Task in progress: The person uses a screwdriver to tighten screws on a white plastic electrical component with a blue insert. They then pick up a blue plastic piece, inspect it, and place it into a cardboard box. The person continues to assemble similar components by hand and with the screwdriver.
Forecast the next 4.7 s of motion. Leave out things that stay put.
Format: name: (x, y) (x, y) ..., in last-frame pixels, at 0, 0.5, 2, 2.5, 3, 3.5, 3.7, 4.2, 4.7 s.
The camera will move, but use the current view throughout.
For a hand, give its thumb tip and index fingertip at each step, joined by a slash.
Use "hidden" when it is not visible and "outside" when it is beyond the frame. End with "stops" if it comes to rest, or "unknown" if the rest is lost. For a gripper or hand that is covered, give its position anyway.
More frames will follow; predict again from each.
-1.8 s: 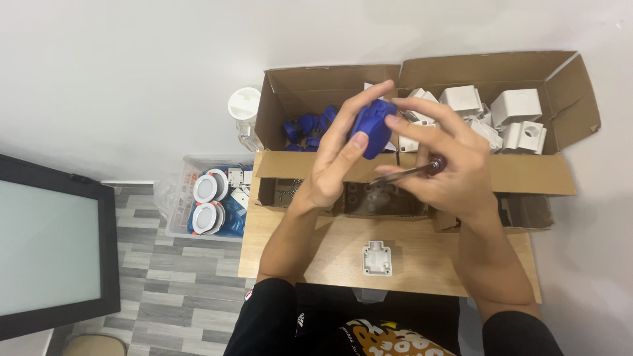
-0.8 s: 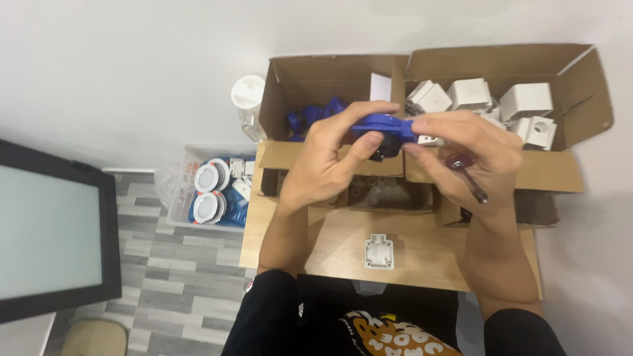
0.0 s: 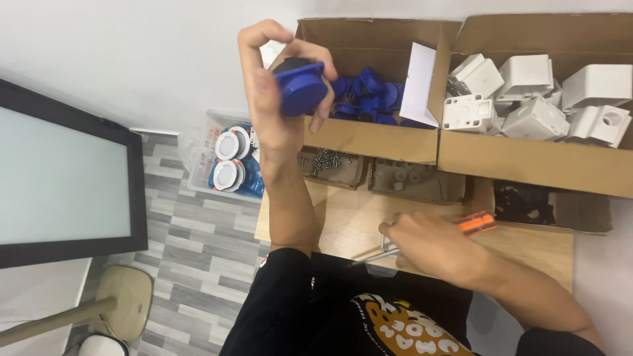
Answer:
blue plastic socket cover: (299, 87) (291, 63) (307, 78) hidden hidden hidden hidden hidden hidden
white plastic housing: (389, 243) (394, 243) (447, 218) (444, 217) (476, 176) (517, 178) (530, 176) (565, 202) (504, 192)
orange-handled screwdriver: (425, 240) (421, 233) (498, 231) (497, 231) (509, 222) (526, 233) (527, 237) (531, 243) (516, 236)
left hand: (264, 73)/(288, 46) (293, 50)/(272, 43) (328, 84)/(325, 81) (331, 75)/(323, 64) (439, 176)/(440, 136) (449, 201)/(470, 136) (447, 196)/(474, 130) (436, 247)/(482, 146) (444, 207)/(442, 144)
right hand: (407, 260)/(395, 239) (404, 260)/(396, 228) (454, 247)/(443, 186) (455, 245)/(441, 185) (457, 209)/(475, 157) (459, 213)/(487, 161) (460, 204)/(497, 155) (510, 230)/(494, 227) (454, 201)/(506, 187)

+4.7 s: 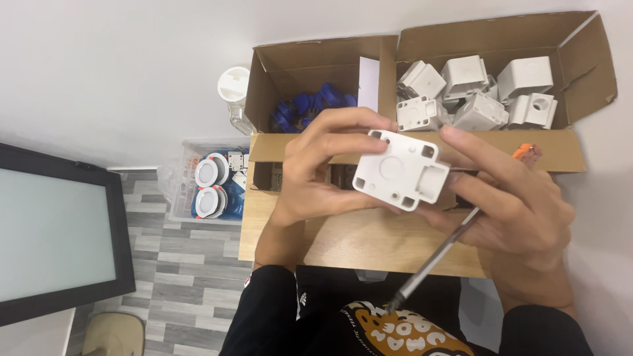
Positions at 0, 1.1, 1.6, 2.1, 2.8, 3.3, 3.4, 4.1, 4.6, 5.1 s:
white plastic housing: (399, 170) (404, 168) (411, 171) (411, 171) (411, 170) (409, 168) (406, 167) (406, 153) (529, 58) (478, 113)
orange-handled screwdriver: (470, 218) (468, 214) (475, 218) (475, 218) (473, 218) (472, 216) (469, 218) (472, 199) (555, 126) (566, 110)
left hand: (397, 199)/(382, 142) (387, 183)/(375, 164) (381, 173)/(377, 171) (384, 179)/(377, 170) (384, 172)/(378, 174) (378, 171)/(380, 171) (391, 171)/(392, 163) (406, 167)/(400, 140) (413, 177)/(396, 169) (409, 327)/(424, 312)
right hand: (413, 194)/(454, 175) (438, 188)/(456, 180) (443, 191)/(463, 187) (450, 193)/(464, 187) (450, 188)/(461, 186) (441, 184)/(459, 181) (432, 183)/(451, 181) (441, 159)/(433, 157) (516, 78)/(570, 68) (513, 87)/(561, 74)

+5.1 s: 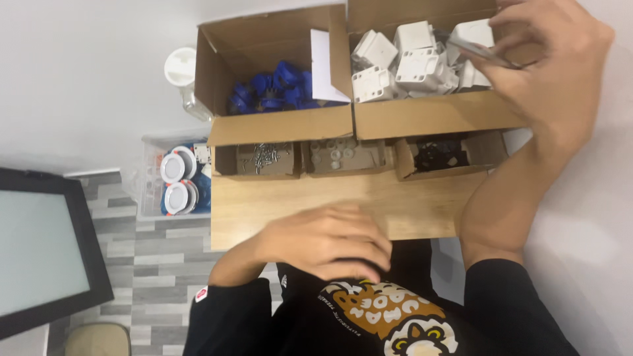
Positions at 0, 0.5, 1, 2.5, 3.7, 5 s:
orange-handled screwdriver: (500, 59) (431, 149) (393, 198) (412, 190) (418, 197) (418, 197)
assembled white socket with blue cover: hidden hidden (185, 177) (168, 206) (357, 245) (352, 218)
left hand: (374, 286)/(387, 269) (360, 297)/(378, 294) (290, 289)/(307, 289) (195, 202)/(171, 204) (348, 242)/(359, 225) (362, 226)/(346, 223)
right hand: (453, 43)/(494, 25) (403, 181)/(395, 180) (375, 194)/(375, 194) (407, 188)/(411, 178) (362, 248)/(360, 215) (356, 237)/(358, 210)

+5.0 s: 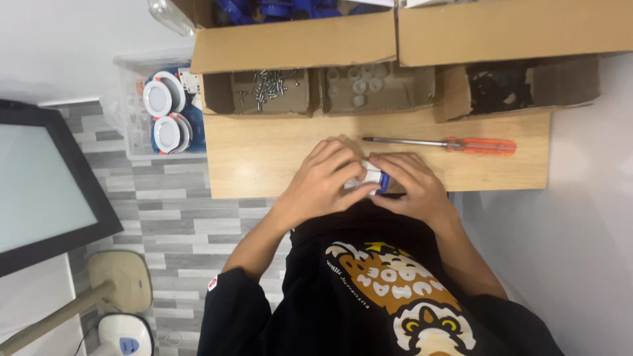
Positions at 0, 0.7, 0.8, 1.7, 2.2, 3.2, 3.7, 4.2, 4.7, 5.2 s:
orange-handled screwdriver: (442, 144) (442, 144) (442, 144) (442, 144) (442, 144) (462, 177) (451, 178) (448, 185) (452, 181) (451, 179)
assembled white socket with blue cover: (369, 178) (370, 182) (371, 182) (368, 181) (371, 180) (353, 153) (370, 156) (359, 171) (359, 181) (360, 186)
left hand: (377, 183)/(358, 180) (374, 186)/(370, 171) (375, 193)/(376, 175) (359, 132)/(349, 123) (385, 208)/(383, 183) (373, 165)/(366, 140) (378, 168)/(373, 141) (373, 177)/(370, 149) (376, 182)/(370, 151) (377, 183)/(371, 153)
right hand: (367, 191)/(372, 160) (367, 190)/(373, 161) (367, 191)/(374, 160) (364, 191)/(373, 163) (472, 153)/(485, 139) (514, 185)/(515, 178) (493, 184)/(486, 179) (497, 203)/(483, 177) (488, 195)/(491, 187) (481, 189)/(482, 181)

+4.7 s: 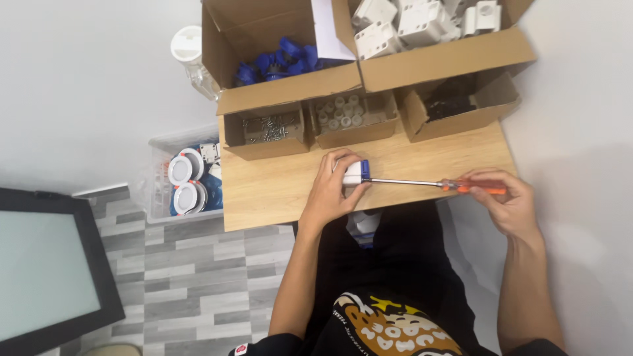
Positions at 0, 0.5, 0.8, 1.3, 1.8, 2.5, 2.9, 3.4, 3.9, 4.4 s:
right hand: (471, 188)/(471, 181) (465, 186)/(463, 180) (465, 191)/(470, 178) (475, 183)/(479, 175) (486, 189)/(488, 184) (487, 196)/(493, 186) (487, 183)/(490, 185) (489, 171)/(481, 182) (473, 193)/(487, 180) (476, 185)/(486, 182)

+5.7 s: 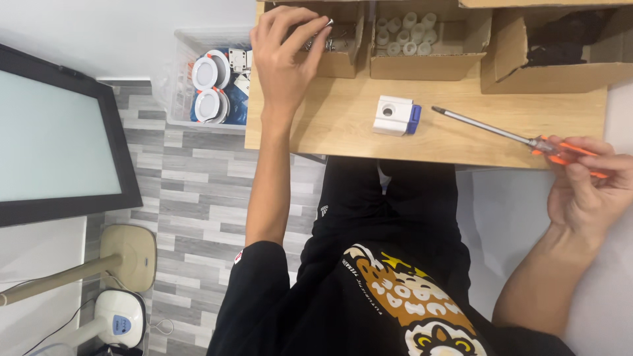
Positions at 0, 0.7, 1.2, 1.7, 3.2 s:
orange-handled screwdriver: (526, 141) (524, 144) (513, 150) (500, 149) (484, 157)
left hand: (326, 24)/(328, 24) (416, 141)/(408, 99) (404, 121)/(406, 107) (411, 133)/(413, 104) (415, 128)/(417, 101)
right hand: (574, 165)/(586, 165) (580, 155)/(592, 151) (573, 155)/(581, 151) (553, 149)/(558, 147) (532, 148)/(520, 151)

